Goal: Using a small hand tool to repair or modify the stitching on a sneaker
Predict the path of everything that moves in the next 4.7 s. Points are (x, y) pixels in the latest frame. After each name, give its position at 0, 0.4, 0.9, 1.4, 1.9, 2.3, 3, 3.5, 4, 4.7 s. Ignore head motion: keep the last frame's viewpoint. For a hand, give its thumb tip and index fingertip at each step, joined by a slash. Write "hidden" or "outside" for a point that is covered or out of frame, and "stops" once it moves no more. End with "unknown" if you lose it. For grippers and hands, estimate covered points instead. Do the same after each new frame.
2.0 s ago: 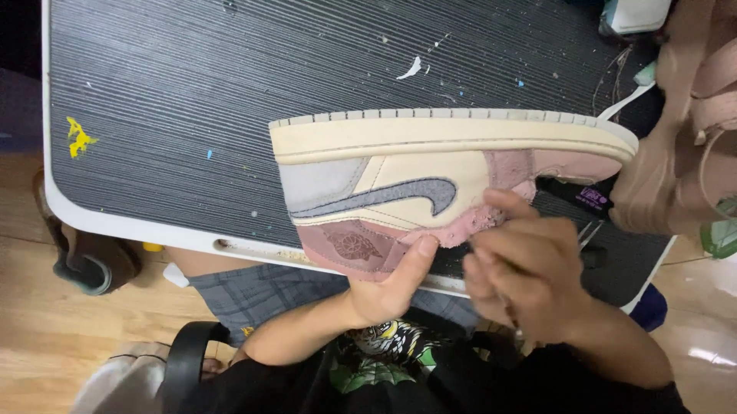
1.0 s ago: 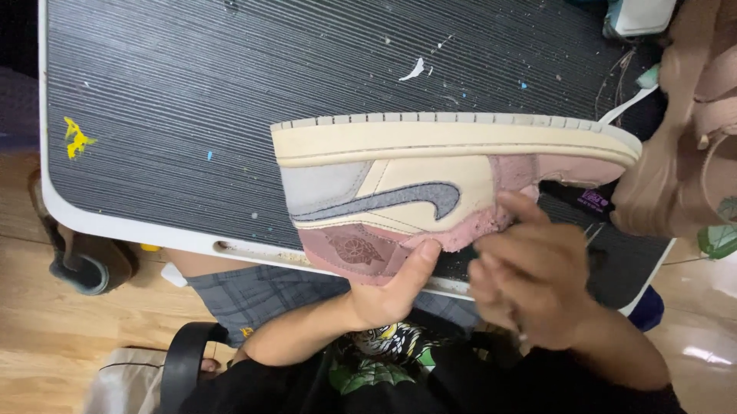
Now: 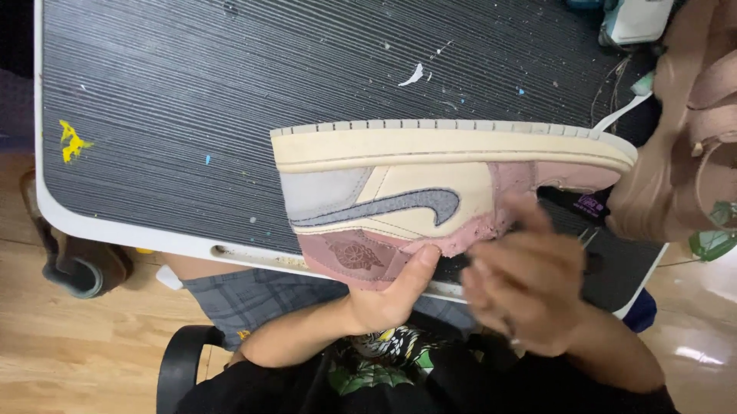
right hand: (473, 274)/(487, 268) (470, 274)/(486, 272) (461, 282)/(483, 287) (466, 279)/(483, 277) (473, 281)/(479, 275) (475, 281)/(485, 273) (475, 279)/(484, 271) (475, 280)/(482, 273) (471, 279)/(477, 275) (468, 283)/(476, 276)

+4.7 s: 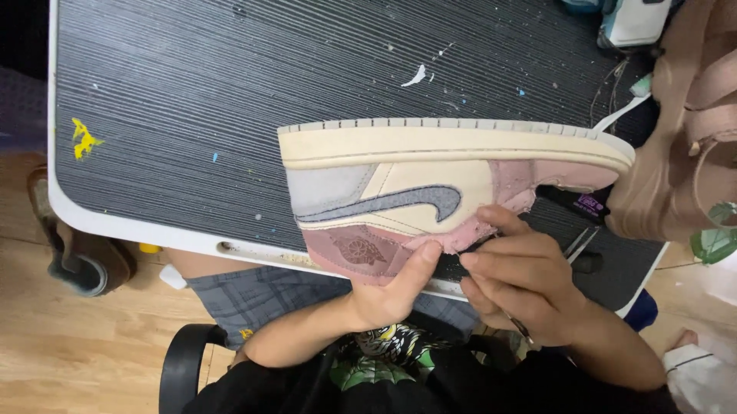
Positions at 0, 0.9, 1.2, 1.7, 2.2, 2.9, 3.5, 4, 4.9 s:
thin metal hand tool: (504, 310) (508, 304) (498, 311) (504, 309) (508, 306) (505, 303) (509, 313) (525, 288) (525, 302)
right hand: (469, 279)/(478, 272) (468, 273)/(481, 270) (464, 280)/(479, 280) (462, 277)/(479, 275) (465, 280)/(480, 276) (462, 273)/(479, 277) (468, 276)/(485, 280) (487, 261)/(506, 261) (494, 270)/(510, 266)

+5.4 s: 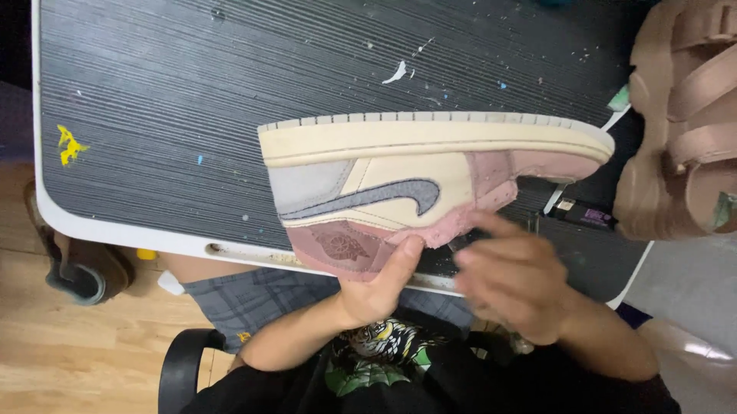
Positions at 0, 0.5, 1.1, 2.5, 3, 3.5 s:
pink and cream high-top sneaker: (409, 181) (418, 176) (432, 176) (426, 156) (422, 157) (421, 161)
thin metal hand tool: (495, 308) (643, 239) (653, 241) hidden hidden hidden
left hand: (425, 242)/(431, 221) (443, 263)/(473, 216) (470, 223)/(514, 199) (404, 217)/(419, 179) (401, 211)/(420, 197) (394, 216)/(399, 196)
right hand: (462, 269)/(476, 276) (644, 224)/(590, 207) (677, 233)/(599, 210) (451, 285)/(476, 193) (427, 254)/(445, 186) (436, 312)/(423, 253)

